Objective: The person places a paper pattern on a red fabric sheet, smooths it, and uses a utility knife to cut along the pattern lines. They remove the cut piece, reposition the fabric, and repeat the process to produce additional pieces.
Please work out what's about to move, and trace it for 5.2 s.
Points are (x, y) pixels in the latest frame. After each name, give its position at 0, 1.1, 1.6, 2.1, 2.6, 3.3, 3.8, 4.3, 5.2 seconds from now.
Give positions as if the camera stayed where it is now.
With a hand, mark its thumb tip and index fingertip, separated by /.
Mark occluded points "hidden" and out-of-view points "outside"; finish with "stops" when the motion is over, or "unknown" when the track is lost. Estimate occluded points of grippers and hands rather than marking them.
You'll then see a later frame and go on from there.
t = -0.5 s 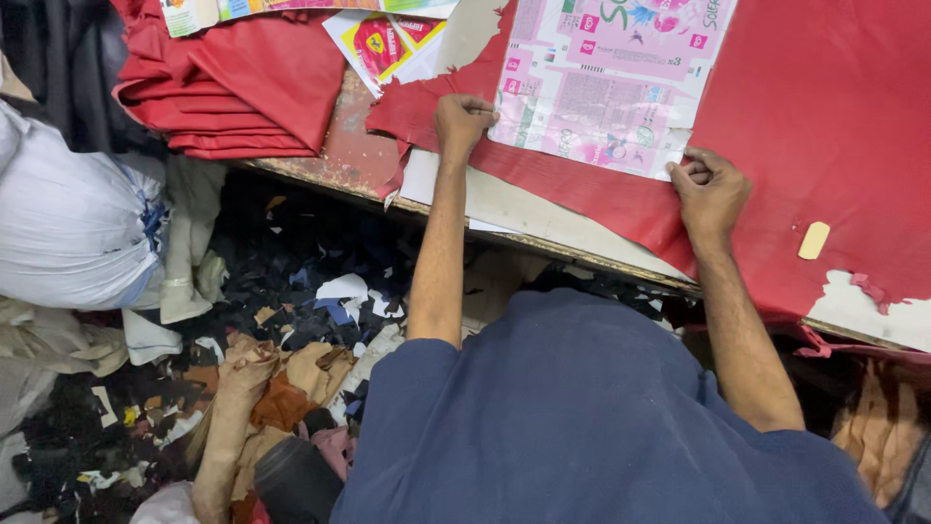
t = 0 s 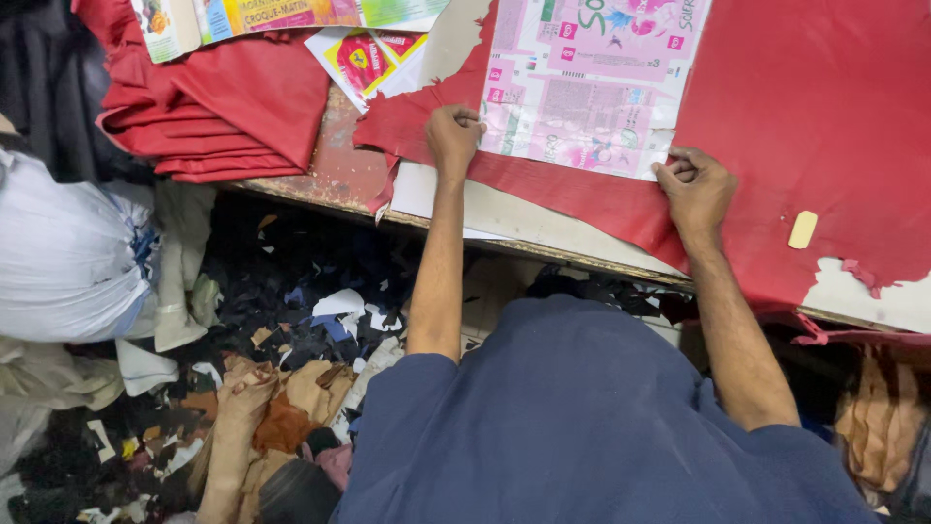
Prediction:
pink Solero paper pattern: (589, 76) (594, 65) (584, 35) stops
pale yellow tailor's chalk: (801, 230) (801, 230) (798, 228) (715, 23) outside (623, 207) (505, 33) outside hidden
left hand: (481, 123)/(474, 107) (579, 156)/(541, 84) (588, 163)/(619, 135) (631, 175)/(626, 143) (632, 189)/(656, 121) (622, 158)/(643, 96) (566, 76)/(584, 54) (566, 97)/(612, 59) (578, 115)/(643, 116)
right hand: (658, 167)/(671, 151) (653, 171)/(672, 153) (788, 235)/(811, 229) (705, 39)/(727, 14) (709, 8)/outside (614, 217)/(634, 197) (506, 51)/(516, 28) (517, 17)/outside (488, 179)/(476, 160)

